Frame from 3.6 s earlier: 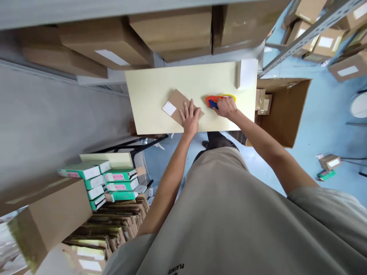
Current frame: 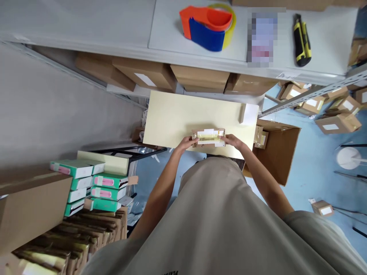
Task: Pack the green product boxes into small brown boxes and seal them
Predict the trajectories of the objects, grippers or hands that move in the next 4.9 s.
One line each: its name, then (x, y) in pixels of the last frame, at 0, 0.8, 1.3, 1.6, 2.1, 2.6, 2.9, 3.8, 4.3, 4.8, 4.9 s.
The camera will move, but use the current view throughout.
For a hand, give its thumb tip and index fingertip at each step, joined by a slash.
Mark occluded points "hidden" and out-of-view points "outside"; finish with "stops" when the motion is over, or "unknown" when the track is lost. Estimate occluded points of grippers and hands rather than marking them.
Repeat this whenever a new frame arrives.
small brown cardboard box: (208, 137) (207, 130) (204, 128) (203, 125) stops
white adhesive label: hidden hidden hidden hidden hidden (246, 116) (249, 109) (250, 110) (253, 97) (256, 96) (252, 96)
left hand: (202, 139)/(199, 141) (193, 139)/(190, 129) (192, 121)/(192, 120) (215, 114)/(213, 106) (224, 121)/(224, 114) (224, 125)/(225, 118) (225, 128)/(226, 120) (237, 123)/(240, 117) (241, 118)/(247, 113) (242, 116)/(245, 111) (243, 116)/(246, 110)
right hand: (215, 138)/(222, 142) (220, 142)/(220, 129) (222, 129)/(219, 123) (247, 108)/(247, 100) (249, 107)/(247, 101) (251, 107)/(250, 107) (243, 114)/(251, 100) (245, 121)/(244, 118) (262, 88)/(263, 89) (266, 88)/(268, 89) (258, 91)/(264, 91)

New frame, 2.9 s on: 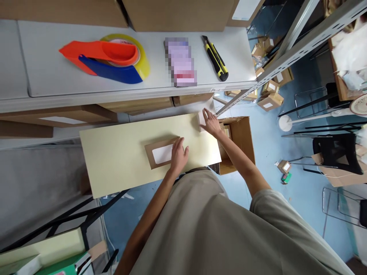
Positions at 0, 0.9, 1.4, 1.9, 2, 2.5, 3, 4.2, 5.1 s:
white adhesive label: (203, 118) (204, 118) (202, 107) (205, 105) (201, 106) (204, 103) (201, 123) (178, 188) (170, 198)
left hand: (187, 147)/(185, 137) (197, 137)/(198, 128) (200, 128)/(203, 121) (200, 126)/(201, 120) (200, 126)/(201, 119) (200, 127)/(201, 119) (194, 131)/(196, 132) (177, 214)/(177, 211) (173, 203)/(175, 202)
right hand: (199, 125)/(201, 110) (204, 130)/(202, 126) (206, 98)/(208, 98) (210, 96)/(211, 96) (204, 101)/(209, 99) (212, 90)/(213, 92) (211, 114)/(213, 121) (186, 173)/(189, 169) (173, 201)/(175, 200)

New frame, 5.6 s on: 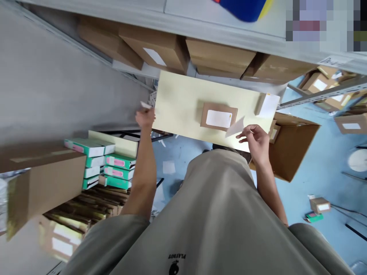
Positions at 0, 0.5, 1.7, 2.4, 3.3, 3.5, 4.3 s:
white adhesive label: (235, 128) (230, 110) (227, 138) (225, 118) (222, 117) stops
right hand: (244, 127)/(244, 132) (240, 117)/(240, 122) (232, 134)/(233, 138) (230, 116)/(231, 124) (230, 119)/(228, 122) (230, 119)/(228, 122) (208, 129)/(218, 112)

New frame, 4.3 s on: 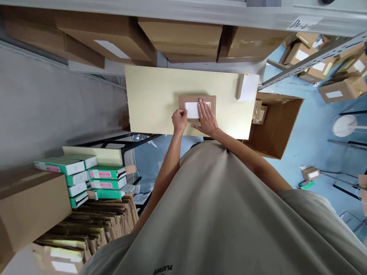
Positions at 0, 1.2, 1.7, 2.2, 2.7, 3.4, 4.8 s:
small brown cardboard box: (197, 107) (197, 107) (197, 107) (197, 108) (214, 121) (263, 155) (257, 116)
right hand: (188, 124)/(197, 103) (181, 124)/(182, 108) (191, 120)/(197, 103) (203, 123)/(214, 105) (226, 132)/(224, 126) (260, 169)/(254, 167) (260, 123)/(258, 122)

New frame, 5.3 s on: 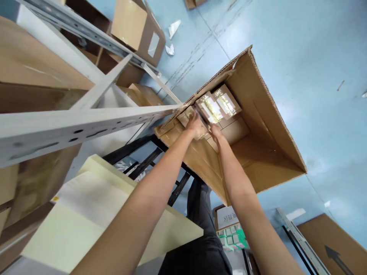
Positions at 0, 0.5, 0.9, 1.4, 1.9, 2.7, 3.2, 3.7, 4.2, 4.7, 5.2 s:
right hand: (209, 122)/(207, 122) (213, 185)/(215, 184) outside outside outside outside outside outside outside outside outside

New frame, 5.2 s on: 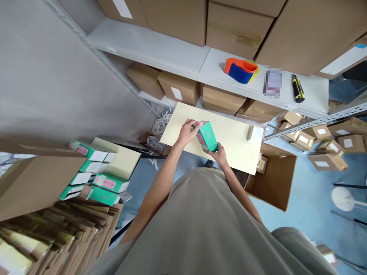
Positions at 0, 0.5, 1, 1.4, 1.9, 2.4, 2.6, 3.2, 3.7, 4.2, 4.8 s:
green and pink product box: (207, 137) (220, 126) (207, 115) (201, 113) (194, 109) (197, 115) (197, 115) (200, 113) (205, 114) stops
left hand: (204, 123)/(201, 126) (216, 115)/(213, 110) (208, 104)/(205, 106) unknown
right hand: (205, 149)/(212, 145) (222, 138)/(218, 135) (216, 127)/(218, 128) (204, 126)/(208, 128) (202, 122)/(206, 125) (195, 129)/(203, 126) (201, 127)/(205, 127) (207, 127)/(212, 127) (207, 127)/(214, 128) (214, 124)/(210, 130) (203, 130)/(213, 123)

